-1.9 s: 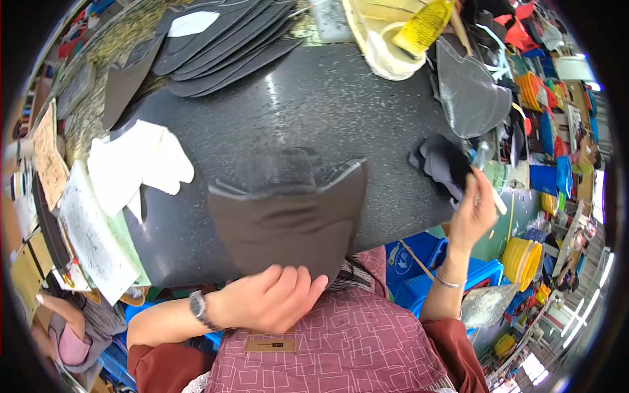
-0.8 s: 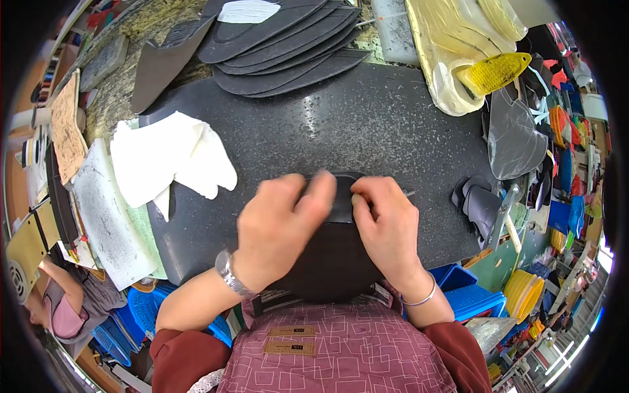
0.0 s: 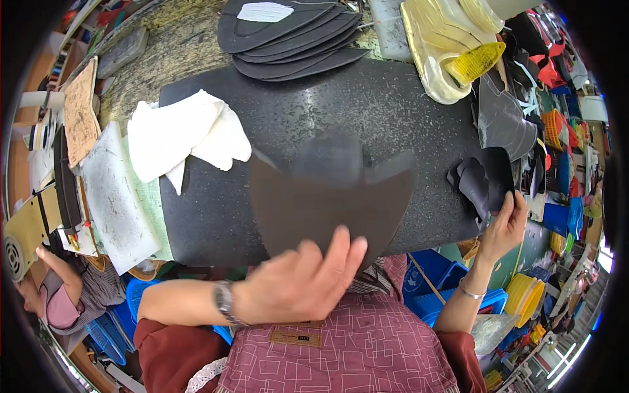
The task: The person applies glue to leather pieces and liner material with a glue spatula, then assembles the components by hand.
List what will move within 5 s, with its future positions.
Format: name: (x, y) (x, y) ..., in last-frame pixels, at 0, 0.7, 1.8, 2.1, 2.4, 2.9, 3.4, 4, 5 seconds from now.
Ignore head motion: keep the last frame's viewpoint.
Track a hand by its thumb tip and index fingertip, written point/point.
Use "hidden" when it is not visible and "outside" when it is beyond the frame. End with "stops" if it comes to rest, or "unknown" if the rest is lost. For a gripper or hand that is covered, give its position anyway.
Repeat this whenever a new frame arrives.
brown-lined leather shoe upper: (331, 208) (324, 236) (324, 236) (324, 236) (324, 236) (324, 236) (324, 236) (331, 228) (112, 195)
small black tongue lining: (496, 177) (331, 185) (333, 171) (331, 173) (327, 176) (329, 178) (327, 179) (340, 180) (94, 197)
black shoe upper with grey patch: (270, 20) (270, 20) (270, 20) (270, 20) (270, 20) (270, 20) (270, 20) (270, 20) (308, 175)
left hand: (330, 272)/(349, 243) (301, 178)/(278, 125) (297, 195)/(303, 178) (291, 178)/(291, 153) (290, 211)/(290, 191) (299, 193)/(283, 152) (302, 191)/(287, 154) (312, 289)/(347, 258) (185, 123)/(177, 120)
right hand: (505, 195)/(508, 193) (358, 191)/(370, 178) (342, 205)/(341, 186) (343, 205)/(340, 189) (350, 193)/(349, 187) (350, 205)/(340, 175) (341, 213)/(337, 181) (381, 252)/(367, 210) (279, 238)/(269, 211)

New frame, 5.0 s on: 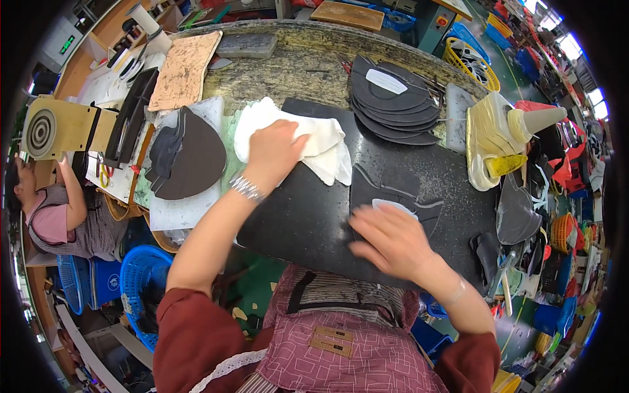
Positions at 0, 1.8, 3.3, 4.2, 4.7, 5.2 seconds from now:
black shoe upper with grey patch: (395, 209) (406, 220) stops
white toe reinforcement piece: (287, 128) (396, 216) (385, 243) stops
dark brown lining piece: (516, 211) (516, 211) (516, 211) (426, 248) (432, 266) (435, 263)
left hand: (303, 137)/(294, 130) (357, 292)/(372, 269) (362, 302)/(400, 260) (443, 294)/(466, 282) (428, 320)/(447, 305) (421, 281)/(426, 253)
right hand: (354, 250)/(357, 226) (433, 224)/(422, 219) (483, 231)/(488, 228) (468, 286)/(455, 292) (448, 309)/(437, 312) (427, 270)/(420, 280)

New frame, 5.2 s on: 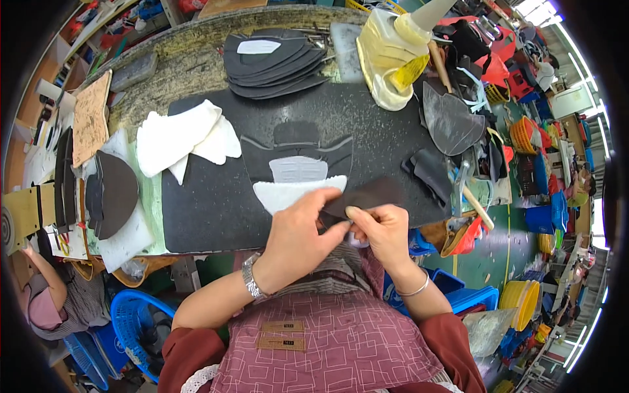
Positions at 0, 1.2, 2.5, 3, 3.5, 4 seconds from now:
dark brown lining piece: (366, 201) (326, 170) (352, 174) (373, 133) (338, 228) (313, 252)
clear backing film: hidden (337, 186) (392, 200) (394, 249) hidden hidden
left hand: (343, 224)/(334, 193) (306, 181)/(309, 181) (319, 132)/(315, 129) (385, 172)/(392, 158) (250, 219)/(305, 222) (242, 237)/(240, 226)
right hand: (347, 211)/(348, 224) (321, 227)/(330, 221) (419, 200)/(422, 194) (404, 263)/(409, 241) (380, 207)/(344, 199) (385, 233)/(380, 224)

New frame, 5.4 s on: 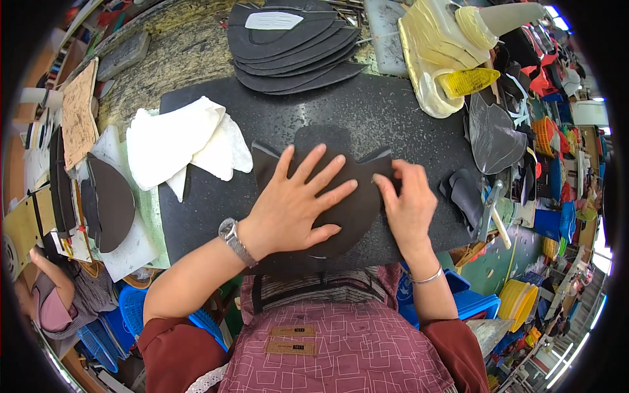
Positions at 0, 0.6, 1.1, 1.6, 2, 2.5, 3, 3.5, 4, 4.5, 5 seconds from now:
black shoe upper with grey patch: (278, 28) (283, 21) (324, 179) stops
white toe reinforcement piece: (172, 140) (172, 140) (172, 140) (153, 140) (72, 183) (271, 170) (298, 297) (311, 244) (326, 236) (342, 265) (342, 265)
dark brown lining piece: (326, 201) (110, 209) stops
left hand: (334, 230)/(351, 184) (281, 188)/(280, 162) (186, 156)/(179, 156) (116, 127)/(119, 126) (72, 176)/(78, 163) (192, 188)/(163, 154) (268, 207)/(265, 182) (276, 206)/(255, 166) (317, 266)/(307, 211) (311, 274)/(329, 222) (366, 247)/(378, 230)
right hand: (384, 179)/(393, 168) (263, 47)/(268, 30) (335, 257)/(332, 241) (207, 147)/(203, 139) (98, 210)/(110, 114) (357, 94)/(334, 78) (360, 238)/(355, 228) (345, 202)/(352, 201) (339, 209)/(364, 199) (472, 155)/(478, 148) (497, 149)/(492, 149)

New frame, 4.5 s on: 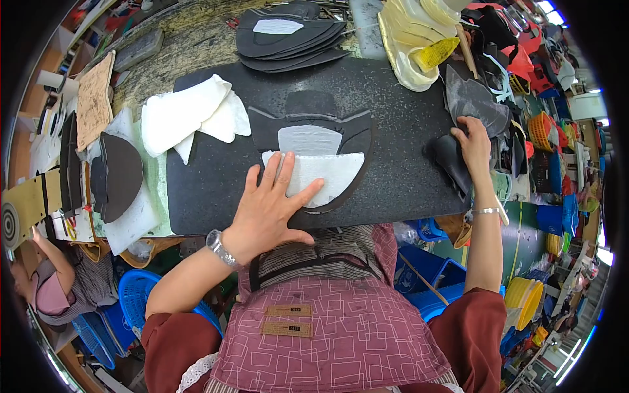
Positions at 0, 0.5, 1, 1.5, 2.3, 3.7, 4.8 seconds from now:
dark brown lining piece: (476, 104) (474, 104) (418, 139) (415, 221) (378, 203) (329, 75) (350, 99)
left hand: (305, 239)/(319, 181) (351, 189)/(359, 170) (421, 198)/(443, 177) (377, 219)/(382, 200) (330, 196)/(334, 195) (332, 133)/(339, 102) (314, 80)/(319, 75)
right hand: (456, 128)/(461, 121) (479, 120)/(476, 122) (452, 201)/(437, 199) (381, 207)/(380, 210) (343, 197)/(341, 201) (357, 132)/(358, 119) (322, 143)/(345, 121)

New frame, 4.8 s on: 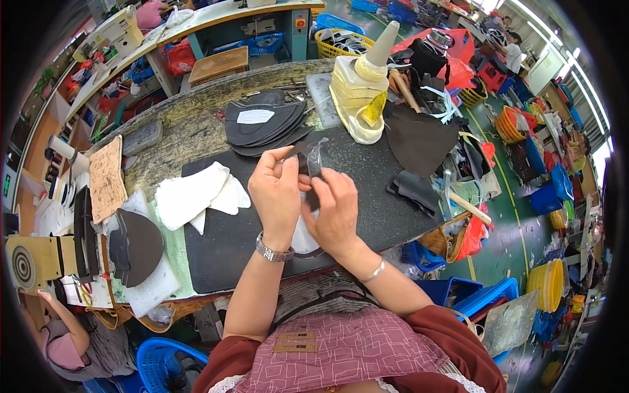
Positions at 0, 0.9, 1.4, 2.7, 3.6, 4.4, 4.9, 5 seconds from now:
dark brown lining piece: (310, 165) (326, 179) (339, 196) (329, 183) (341, 235) (303, 219) stops
clear backing film: (316, 157) (347, 198) (347, 192) (344, 182) hidden hidden hidden hidden
left hand: (289, 157)/(291, 152) (326, 179)/(326, 181) (333, 180)/(332, 182) (299, 155)/(306, 165) (251, 268)/(311, 263) (253, 204)/(253, 211) (273, 199)/(268, 180) (314, 225)/(310, 190)
right hand: (303, 200)/(314, 180) (335, 214)/(345, 192) (354, 205)/(356, 201) (361, 175)/(358, 163) (383, 205)/(338, 196) (342, 202)/(346, 205) (334, 200)/(344, 204) (331, 199)/(344, 201)

